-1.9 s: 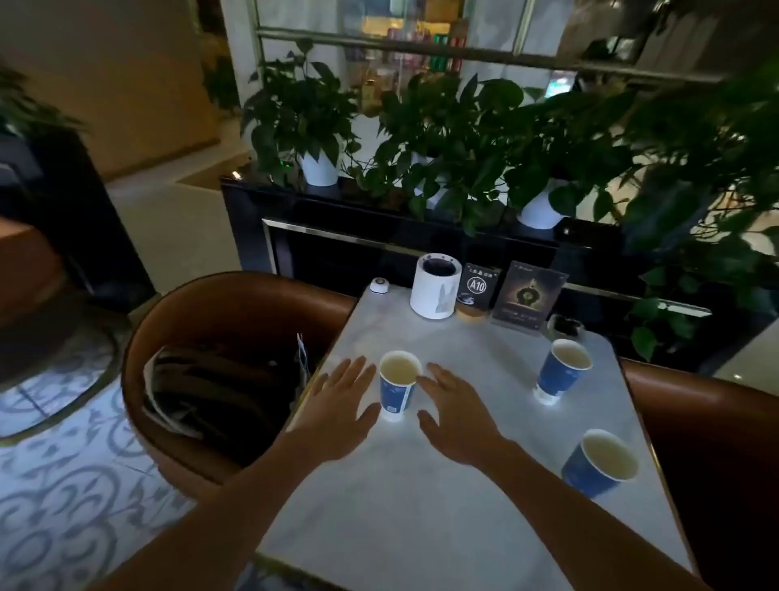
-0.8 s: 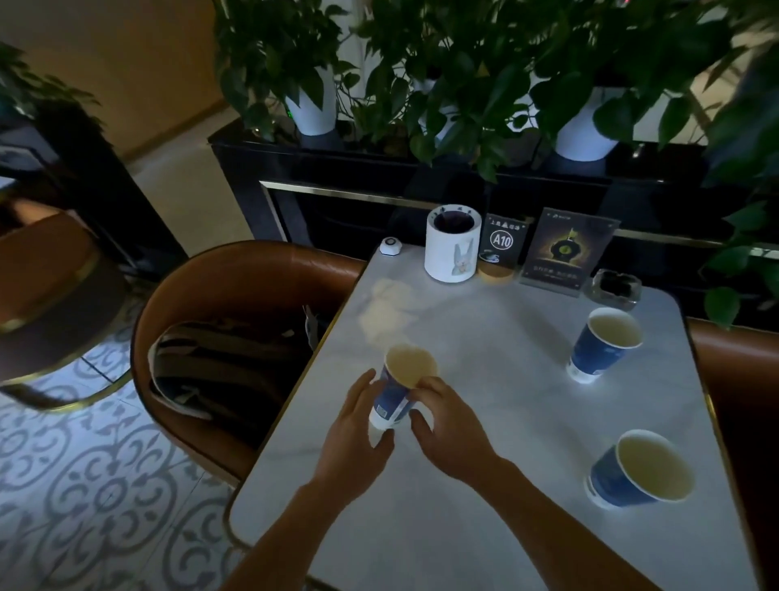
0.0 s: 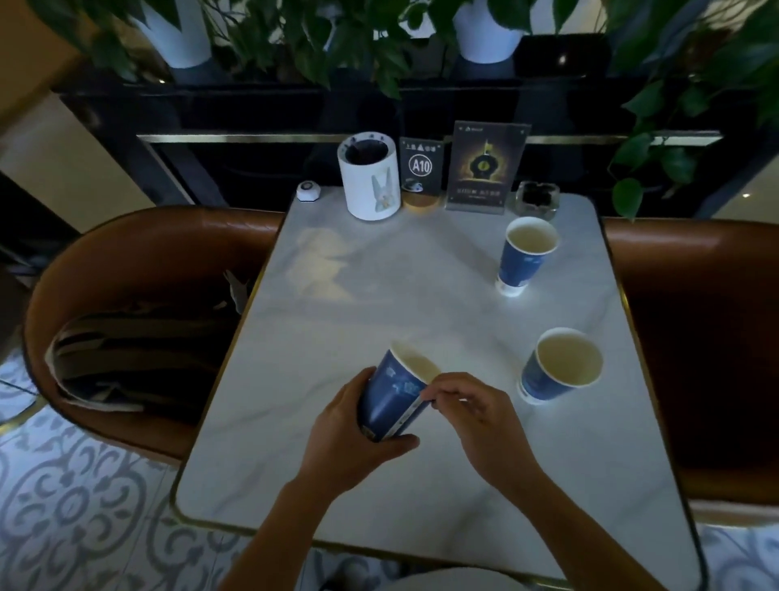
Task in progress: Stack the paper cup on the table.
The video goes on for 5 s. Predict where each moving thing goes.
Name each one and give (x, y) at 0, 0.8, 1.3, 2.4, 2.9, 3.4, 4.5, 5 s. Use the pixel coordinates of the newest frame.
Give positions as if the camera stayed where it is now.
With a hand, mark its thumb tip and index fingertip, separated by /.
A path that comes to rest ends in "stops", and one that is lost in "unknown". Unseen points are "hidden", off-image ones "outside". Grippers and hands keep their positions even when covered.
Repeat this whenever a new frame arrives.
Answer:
blue paper cup: (397, 392) (407, 408) (411, 412) (449, 438) (445, 433) (413, 409) (405, 420) (412, 429)
blue paper cup: (559, 367) (558, 371) (537, 377) (466, 431) (461, 425) (425, 395) (417, 407) (424, 418)
blue paper cup: (525, 256) (525, 256) (525, 256) (525, 256) (525, 256) (525, 256) (515, 289) (502, 328)
left hand: (418, 441)/(377, 369) (430, 452)/(400, 394) (434, 456)/(404, 399) (465, 482)/(446, 407) (464, 476)/(443, 402) (434, 444)/(410, 390) (428, 463)/(400, 404) (435, 476)/(407, 414)
right hand: (443, 394)/(426, 394) (567, 401)/(567, 391) (576, 347)/(582, 365) (481, 389)/(468, 420) (473, 383)/(460, 414) (538, 280)/(534, 277) (542, 274)/(555, 278) (541, 301)/(535, 305)

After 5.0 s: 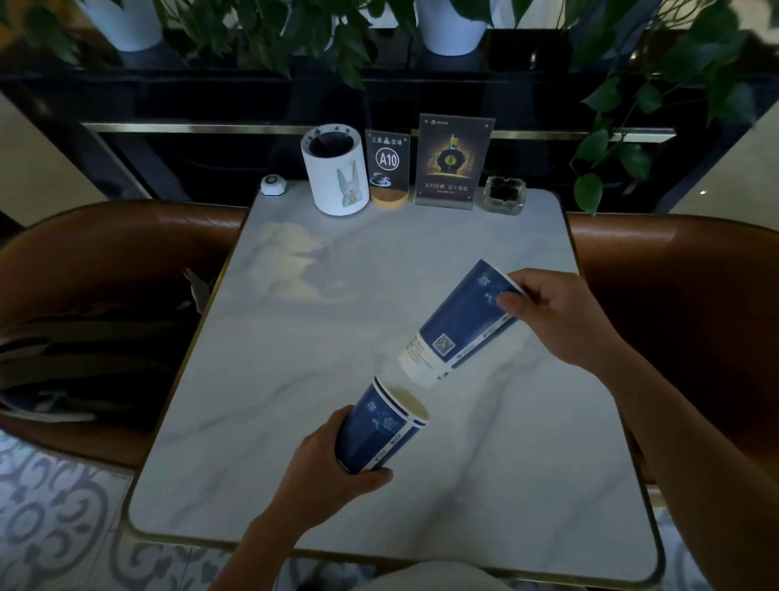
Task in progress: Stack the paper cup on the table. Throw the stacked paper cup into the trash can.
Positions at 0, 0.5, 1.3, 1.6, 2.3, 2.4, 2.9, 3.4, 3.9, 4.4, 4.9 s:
blue paper cup: (376, 429) (386, 434) (390, 433) (388, 456) (383, 553) (384, 575) (375, 585) outside outside outside outside
blue paper cup: (387, 417) (397, 422) (400, 421) (399, 445) (402, 551) (403, 571) (394, 584) outside outside outside outside
blue paper cup: (464, 323) (442, 376) (409, 412) (410, 436) (413, 573) outside outside outside outside outside outside
left hand: (397, 477)/(369, 414) (406, 488)/(379, 418) (413, 488)/(390, 424) (408, 513)/(386, 430) (302, 589)/(302, 559) outside/(302, 583) outside outside outside outside outside
right hand: (500, 295)/(494, 299) (477, 337)/(471, 360) (418, 399)/(438, 432) (406, 440)/(417, 368) outside/(454, 531) outside/(455, 561) outside/(441, 583) outside outside outside outside

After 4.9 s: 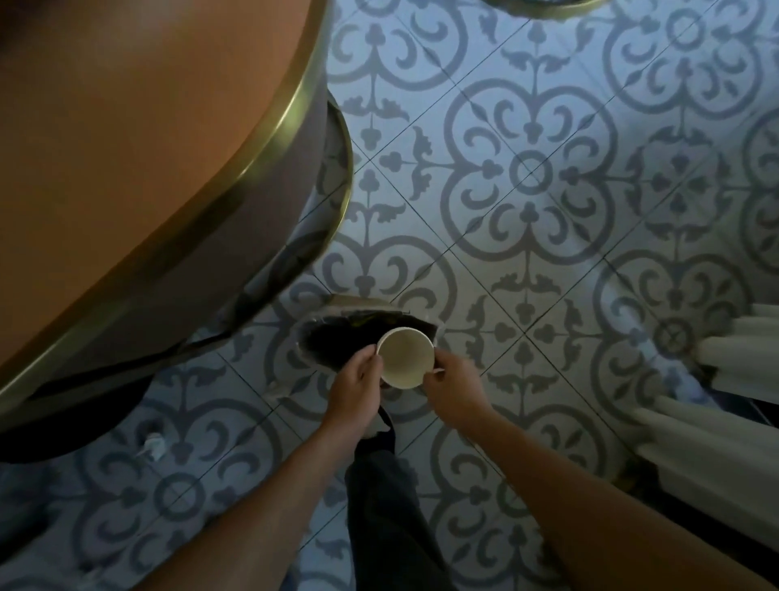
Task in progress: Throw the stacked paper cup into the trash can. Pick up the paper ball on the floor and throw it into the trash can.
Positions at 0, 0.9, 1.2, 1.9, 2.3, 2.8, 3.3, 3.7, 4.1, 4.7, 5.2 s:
blue paper cup: (402, 357) (343, 338) stops
blue paper cup: (404, 357) (340, 338) stops
blue paper cup: (405, 357) (336, 338) stops
crumpled white paper ball: (153, 447) (153, 447) (153, 447) (153, 447) (153, 447) (166, 440) (160, 433) (176, 436) (193, 442) (215, 456) (190, 476)
crumpled white paper ball: (279, 390) (279, 390) (279, 390) (279, 390) (279, 390) (276, 395) (273, 401) (252, 393) (237, 406) (221, 439) (186, 469)
left hand: (380, 354)/(379, 343) (343, 414)/(349, 407) (255, 500)/(265, 497) (142, 541)/(148, 543) (168, 475)/(166, 471) (174, 446)/(166, 428) (164, 438)/(161, 432) (172, 433)/(175, 431) (179, 434)/(192, 432) (180, 432)/(222, 432) (159, 452)/(196, 451)
right hand: (430, 374)/(418, 361) (411, 405)/(411, 393) (353, 458)/(354, 451) (260, 498)/(258, 482) (277, 430)/(268, 411) (281, 401)/(271, 393) (267, 409)/(256, 398) (249, 400)/(241, 395) (236, 414)/(225, 407) (209, 451)/(203, 451) (186, 473)/(178, 468)

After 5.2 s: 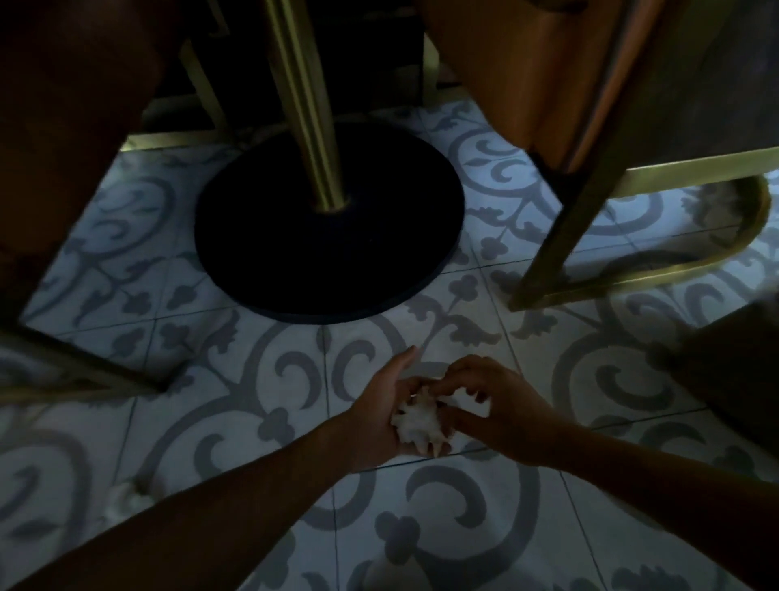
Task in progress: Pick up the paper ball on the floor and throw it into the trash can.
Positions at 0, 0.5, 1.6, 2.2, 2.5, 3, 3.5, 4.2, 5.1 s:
crumpled white paper ball: (420, 428) (242, 512) outside (269, 408) (359, 350) (491, 311) outside outside outside
crumpled white paper ball: (417, 413) (237, 499) (96, 590) (264, 400) (353, 339) (484, 296) (769, 297) outside outside
crumpled white paper ball: (128, 501) (128, 501) (160, 485) (357, 341) (443, 330) (588, 315) outside outside outside
left hand: (418, 351)/(455, 391) (224, 439)/(262, 466) (39, 552)/(110, 538) (254, 368)/(281, 363) (365, 347)/(367, 316) (521, 290)/(527, 273) outside outside outside
right hand: (437, 409)/(428, 393) (321, 418)/(323, 413) (151, 505)/(146, 492) (333, 368)/(332, 356) (417, 352)/(416, 331) (568, 323)/(574, 294) outside outside outside

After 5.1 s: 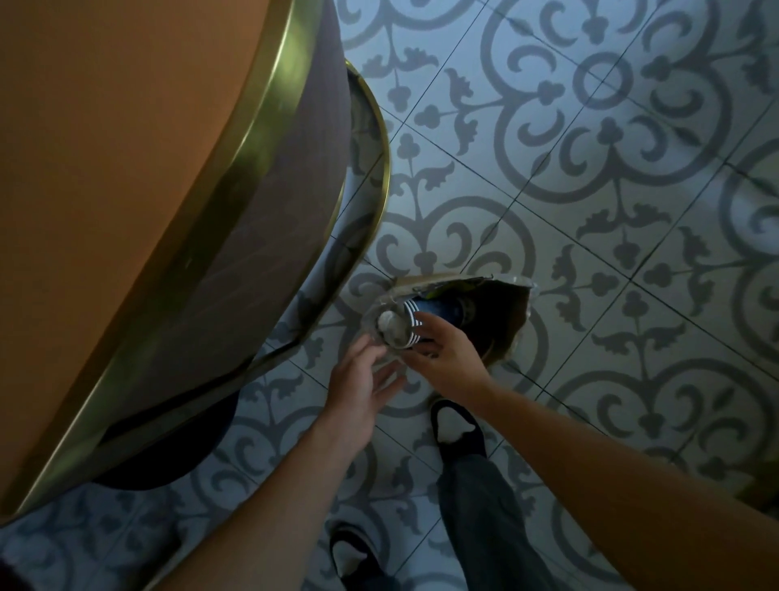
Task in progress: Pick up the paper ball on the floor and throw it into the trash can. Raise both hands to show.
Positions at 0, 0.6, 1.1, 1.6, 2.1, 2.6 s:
left hand: (384, 350)/(393, 328) (312, 452)/(315, 420) unknown
right hand: (399, 354)/(404, 316) (386, 445)/(380, 421) outside unknown

